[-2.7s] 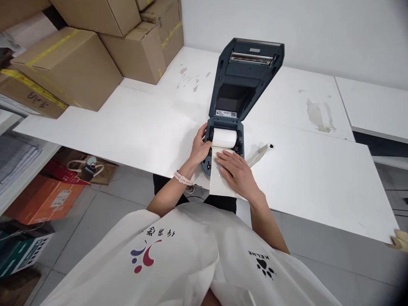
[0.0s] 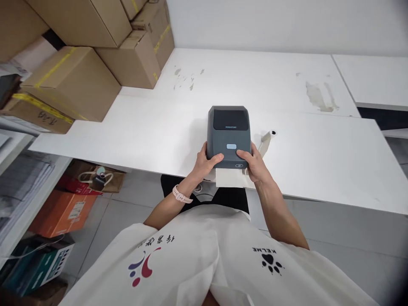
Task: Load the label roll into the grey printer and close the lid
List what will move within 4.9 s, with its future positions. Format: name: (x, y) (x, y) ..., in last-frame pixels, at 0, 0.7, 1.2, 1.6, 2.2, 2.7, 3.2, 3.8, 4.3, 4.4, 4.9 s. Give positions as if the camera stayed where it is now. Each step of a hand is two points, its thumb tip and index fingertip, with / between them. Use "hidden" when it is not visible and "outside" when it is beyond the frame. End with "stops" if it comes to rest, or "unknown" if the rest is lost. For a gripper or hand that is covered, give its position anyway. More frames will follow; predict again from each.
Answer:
grey label printer: (229, 139) (226, 139) (227, 137) (228, 141) (229, 137) (230, 136) (232, 133) (228, 130) stops
wide white label roll: hidden hidden hidden hidden hidden hidden (227, 130) (227, 130) (226, 129) (228, 127) (270, 113)
right hand: (236, 149)/(239, 138) (232, 145)/(236, 140) (232, 143)/(235, 138) (233, 144)/(237, 135) (234, 141)/(243, 127) (253, 152)/(252, 139) (271, 114)/(282, 88) (242, 99)/(248, 78) (221, 141)/(214, 119) (227, 140)/(217, 113) (263, 121)/(263, 104)

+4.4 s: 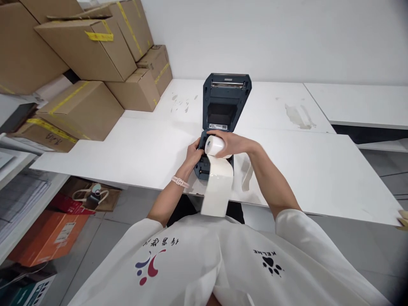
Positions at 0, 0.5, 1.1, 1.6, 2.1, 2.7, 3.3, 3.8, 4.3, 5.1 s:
wide white label roll: (216, 145) (252, 133) (246, 135) stops
narrow white label roll: (259, 149) (259, 150) (259, 150) (251, 140) (216, 149) stops
left hand: (203, 153)/(209, 140) (203, 153)/(208, 138) (204, 155)/(210, 139) (205, 154)/(210, 140) (204, 154)/(210, 142) (207, 153)/(207, 137) (212, 151)/(204, 135) (217, 165)/(199, 148) (217, 181)/(197, 160) (206, 162)/(197, 154)
right hand: (217, 157)/(207, 133) (249, 139)/(248, 125) (259, 155)/(257, 143) (248, 150)/(237, 140) (216, 152)/(212, 148) (217, 176)/(210, 174) (223, 179)/(217, 178) (226, 188)/(221, 181) (260, 71)/(235, 74) unknown

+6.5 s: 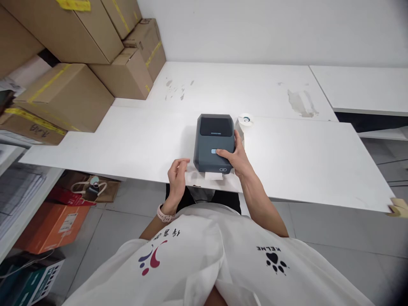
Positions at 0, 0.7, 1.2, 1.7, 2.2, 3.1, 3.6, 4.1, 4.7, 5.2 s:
wide white label roll: (245, 123) (245, 123) (245, 123) (245, 123) (245, 123) (245, 123) (229, 128) (212, 133) (212, 137) (213, 137)
narrow white label roll: (213, 143) (213, 143) (212, 141) (256, 152) (259, 141) (247, 141) stops
left hand: (185, 161)/(191, 164) (205, 141)/(195, 125) (201, 143)/(198, 124) (200, 143)/(199, 125) (199, 144)/(200, 127) (200, 143)/(199, 126) (201, 143)/(193, 123) unknown
right hand: (216, 149)/(236, 127) (246, 114)/(244, 98) (212, 135)/(208, 135) (253, 162)/(244, 152) (255, 142)/(252, 140) (249, 133)/(255, 118) unknown

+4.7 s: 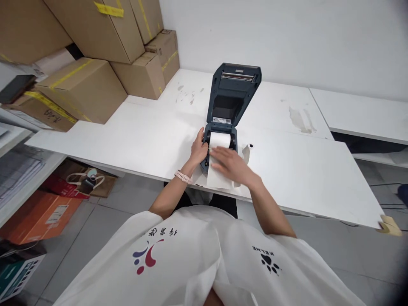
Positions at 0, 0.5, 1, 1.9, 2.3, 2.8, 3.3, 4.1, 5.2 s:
left hand: (206, 144)/(203, 127) (208, 143)/(206, 128) (216, 162)/(199, 147) (209, 149)/(192, 140) (210, 155)/(203, 147) (211, 155)/(205, 148) (221, 179)/(212, 189) (204, 160)/(200, 150) (208, 145)/(206, 135)
right hand: (212, 162)/(208, 152) (205, 175)/(205, 159) (247, 124)/(246, 110) (233, 152)/(249, 137) (230, 156)/(232, 146) (228, 158)/(232, 146) (229, 158)/(232, 147) (227, 151)/(240, 138) (243, 107)/(261, 88)

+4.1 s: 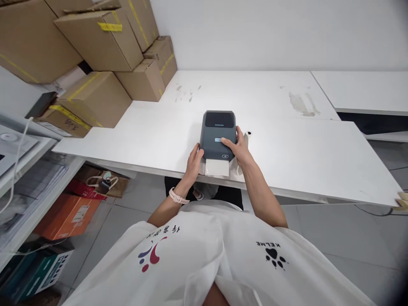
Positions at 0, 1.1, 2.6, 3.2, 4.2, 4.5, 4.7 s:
wide white label roll: (218, 131) (218, 131) (260, 108) (249, 111) stops
narrow white label roll: (249, 134) (249, 134) (249, 134) (249, 134) (214, 136) stops
left hand: (202, 149)/(199, 142) (207, 136)/(204, 128) (205, 137)/(206, 130) (205, 138)/(206, 130) (206, 137)/(205, 130) (212, 135)/(209, 131) (212, 134)/(208, 131)
right hand: (222, 139)/(237, 127) (232, 95)/(250, 76) (255, 106)/(260, 101) (252, 138)/(251, 128) (216, 140)/(212, 136) (214, 159)/(209, 149) (209, 164)/(207, 150)

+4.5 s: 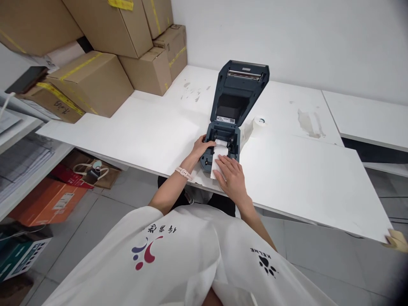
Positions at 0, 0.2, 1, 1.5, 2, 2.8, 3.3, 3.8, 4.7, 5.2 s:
narrow white label roll: (221, 144) (221, 145) (222, 145) (222, 145) (222, 145) (222, 145) (222, 145) (222, 145) (223, 149) (261, 149)
left hand: (217, 143)/(213, 138) (216, 142)/(212, 137) (216, 166)/(206, 147) (208, 153)/(206, 145) (212, 156)/(207, 147) (219, 175)/(211, 185) (206, 169)/(206, 183) (208, 146)/(206, 139) (210, 146)/(213, 129) (209, 145)/(210, 129)
right hand: (215, 171)/(212, 159) (209, 175)/(209, 159) (281, 77)/(256, 76) (235, 157)/(241, 147) (234, 158)/(244, 152) (229, 153)/(249, 144) (228, 155)/(247, 140) (251, 115)/(270, 94) (223, 152)/(215, 145) (258, 154)/(255, 144)

